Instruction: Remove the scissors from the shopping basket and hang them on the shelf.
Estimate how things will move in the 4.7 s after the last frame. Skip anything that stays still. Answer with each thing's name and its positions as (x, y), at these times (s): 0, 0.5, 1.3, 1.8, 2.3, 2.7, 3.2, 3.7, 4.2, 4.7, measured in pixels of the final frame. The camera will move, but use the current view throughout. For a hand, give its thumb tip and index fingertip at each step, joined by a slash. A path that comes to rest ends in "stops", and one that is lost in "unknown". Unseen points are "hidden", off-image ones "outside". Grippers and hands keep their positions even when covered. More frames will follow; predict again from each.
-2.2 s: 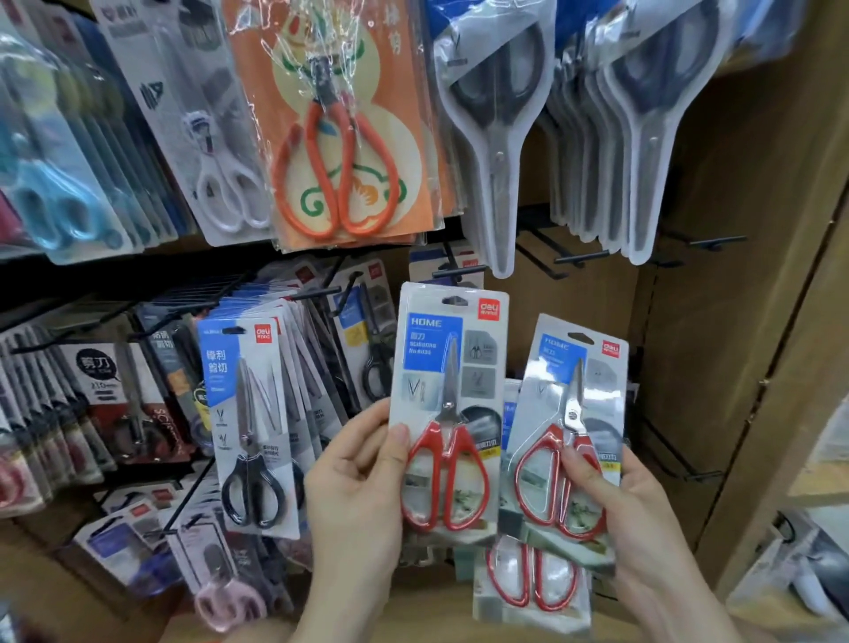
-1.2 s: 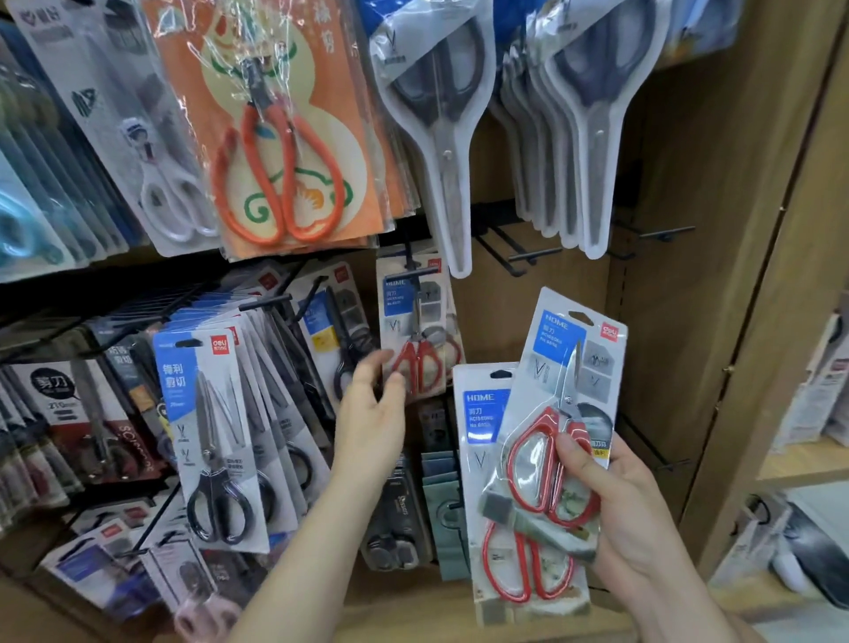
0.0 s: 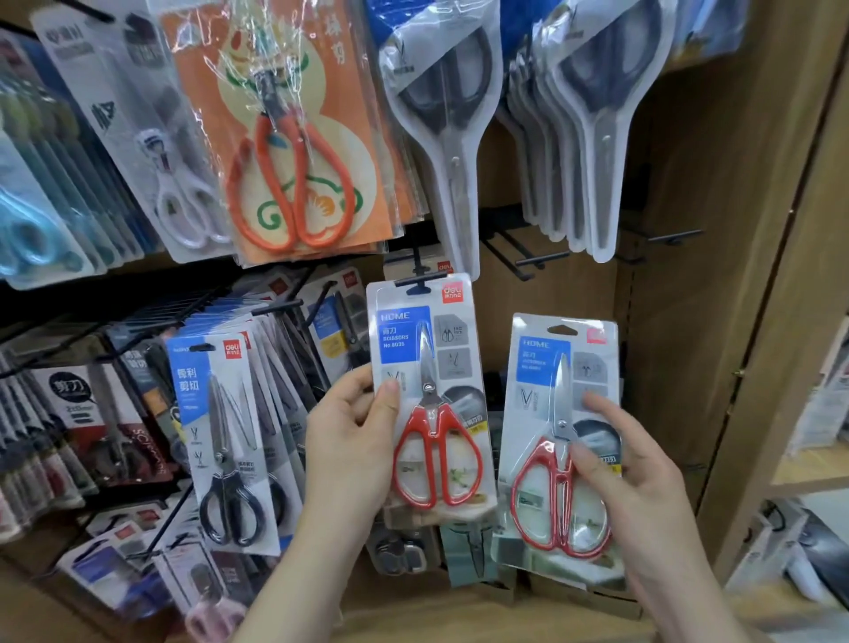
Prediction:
red-handled scissors pack: (431, 398) (438, 415) (428, 328) stops
red-handled scissors pack: (561, 448) (573, 455) (569, 460) (546, 419) (536, 385) (523, 356) (503, 313) stops
left hand: (394, 380)/(405, 365) (405, 380)/(415, 373) (410, 363)/(394, 339) (500, 444)/(512, 400) (511, 418)/(492, 359) (511, 438)/(512, 375) (413, 543)/(451, 522) outside outside outside
right hand: (564, 446)/(578, 396) (575, 453)/(582, 408) (572, 455)/(608, 373) (558, 425)/(596, 343) (561, 421)/(577, 357) (551, 438)/(551, 396) (547, 404)/(583, 376) (226, 511)/(207, 521) outside outside

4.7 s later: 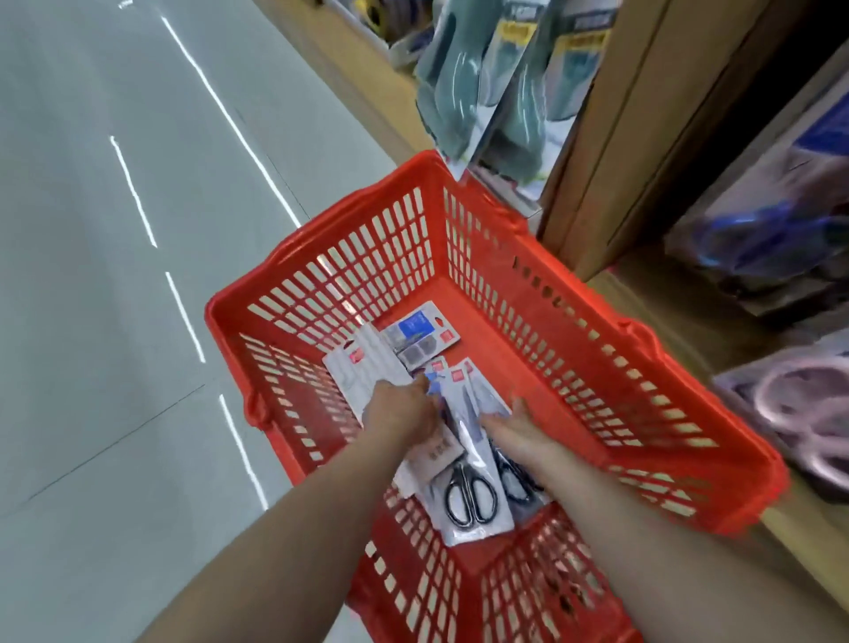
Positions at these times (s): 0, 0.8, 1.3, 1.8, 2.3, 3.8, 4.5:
dark scissors pack with yellow label: (387, 404) (358, 410) hidden hidden hidden hidden hidden
black-handled scissors pack: (462, 457) (489, 379) hidden hidden hidden hidden hidden
black-handled scissors pack: (504, 444) (556, 478) hidden hidden hidden hidden hidden
left hand: (426, 387)/(425, 379) (380, 399)/(383, 369) unknown
right hand: (474, 414)/(508, 395) (507, 377)/(481, 281) unknown

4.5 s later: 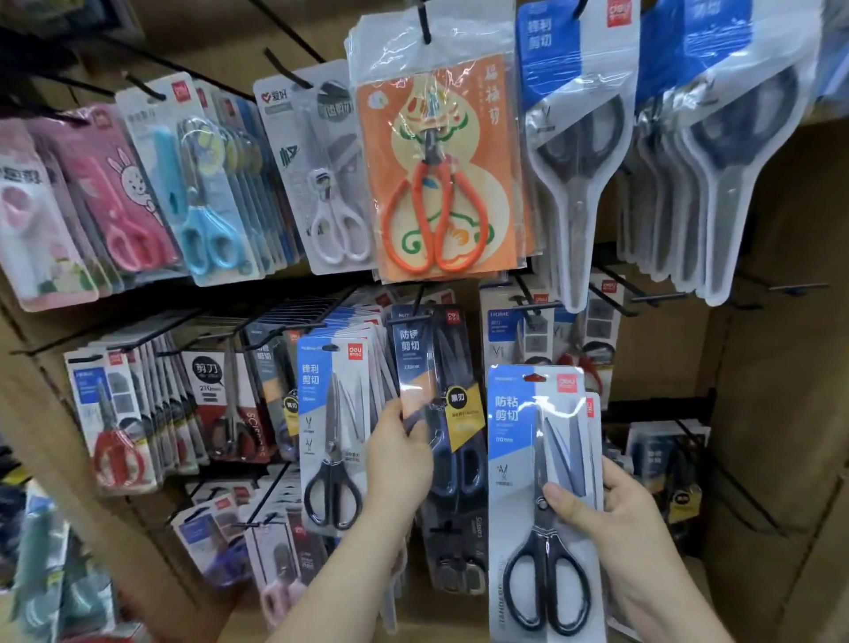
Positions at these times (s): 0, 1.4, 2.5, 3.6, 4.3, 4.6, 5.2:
dark scissors pack with yellow label: (440, 404) (441, 377) stops
black-handled scissors pack: (544, 504) (451, 466) (432, 427) (608, 493) (726, 503) (812, 468) (786, 437)
black-handled scissors pack: (596, 451) (610, 524) (534, 540) (781, 444) (644, 361) stops
left hand: (417, 420)/(418, 401) (407, 490)/(410, 490) (402, 432)/(401, 434) (528, 502)/(561, 492) (638, 491)/(672, 488) (723, 491)/(750, 482) (703, 499)/(732, 490)
right hand: (535, 485)/(543, 451) (637, 457)/(613, 454) (558, 464)/(537, 460) (817, 353)/(799, 358) (831, 395)/(771, 396) (835, 386)/(803, 381) (795, 341)/(777, 349)

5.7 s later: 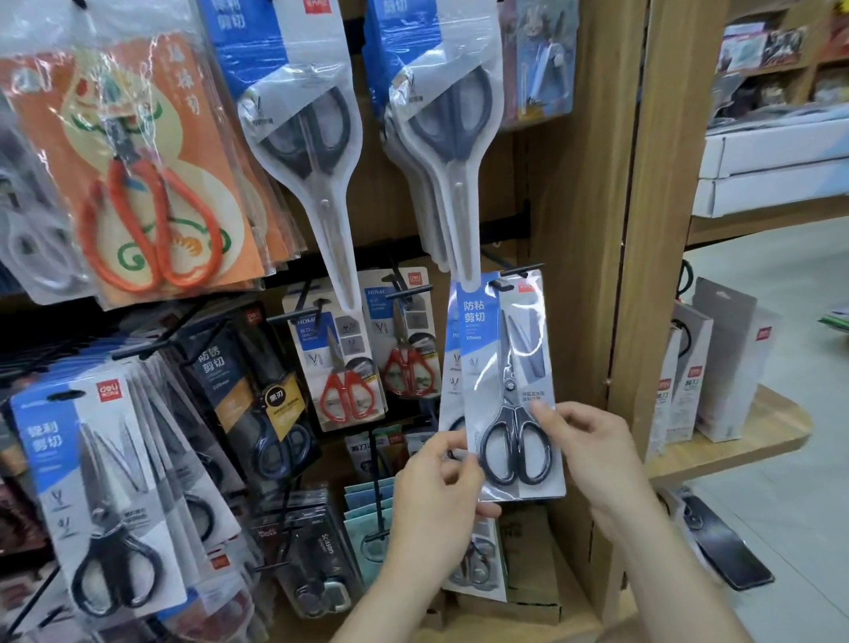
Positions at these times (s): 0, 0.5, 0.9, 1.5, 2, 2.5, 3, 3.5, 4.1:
black-handled scissors pack: (511, 387) (489, 361) (491, 347) (452, 331) stops
left hand: (469, 451)/(485, 443) (455, 410)/(463, 410) (454, 415)/(463, 385) (178, 576)/(207, 581) outside outside outside outside outside
right hand: (530, 401)/(523, 425) (515, 399)/(503, 399) (538, 413)/(533, 409) (346, 473)/(316, 484) outside outside outside outside outside

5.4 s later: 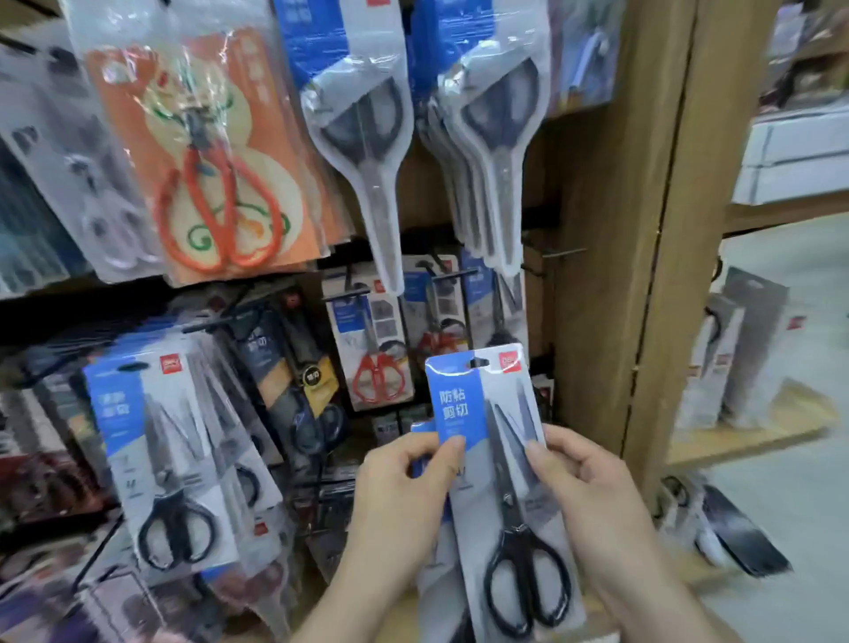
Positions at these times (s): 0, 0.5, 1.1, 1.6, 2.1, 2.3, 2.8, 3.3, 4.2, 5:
black-handled scissors pack: (504, 497) (569, 392) (571, 379) (523, 341) (498, 307) (498, 307) (498, 307) (498, 307) hidden hidden
black-handled scissors pack: (440, 570) (494, 495) (479, 491) (485, 502) (515, 469) (523, 448) (551, 402) (578, 392) (521, 337) hidden
left hand: (462, 433)/(461, 484) (475, 406)/(501, 375) (464, 404)/(502, 364) (468, 418)/(457, 352) (467, 392)/(472, 388) (483, 392)/(466, 369) (512, 443)/(528, 421) (548, 468)/(566, 438) (492, 426)/(495, 388) outside
right hand: (526, 443)/(506, 438) (584, 354)/(567, 348) (581, 337)/(569, 332) (538, 310)/(528, 322) (523, 410)/(494, 416) (529, 419)/(515, 403) (572, 351)/(552, 347) (587, 334)/(568, 336) (546, 377)/(539, 354) (112, 558)/(88, 583)

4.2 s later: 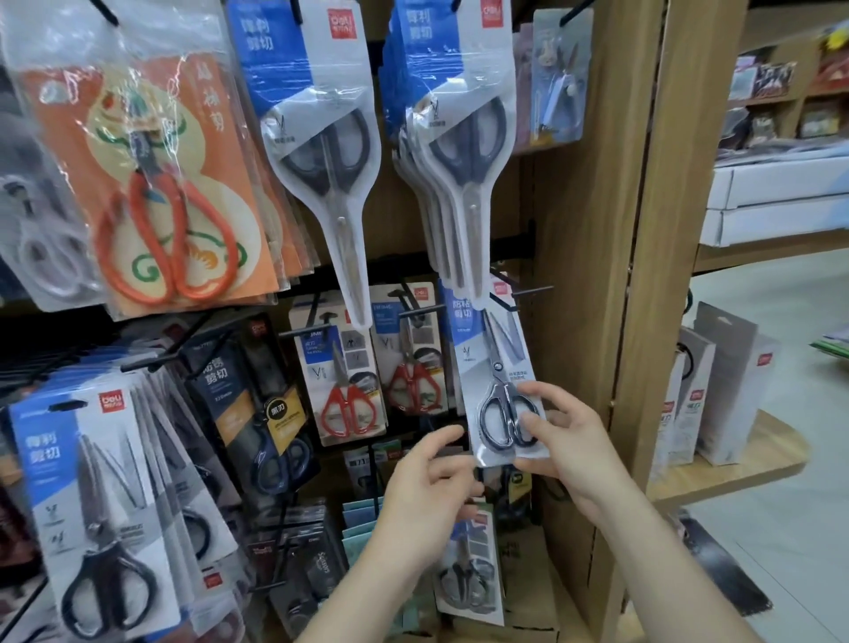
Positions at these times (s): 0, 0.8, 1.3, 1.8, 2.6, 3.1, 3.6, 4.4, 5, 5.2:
black-handled scissors pack: (495, 371) hidden hidden hidden hidden hidden hidden (459, 352) stops
black-handled scissors pack: hidden hidden outside outside outside outside outside (151, 620) (526, 497) (542, 446)
red-handled scissors pack: hidden outside outside outside outside outside outside (70, 627) (421, 598) (465, 594)
left hand: (464, 468)/(467, 427) outside outside outside outside outside outside (19, 587)/outside (436, 515)/(452, 521) (492, 517)/(499, 530)
right hand: (521, 413)/(513, 389) (22, 633)/outside outside outside outside outside outside (112, 609)/(95, 610) (533, 461)/(549, 410) (550, 418)/(569, 371)

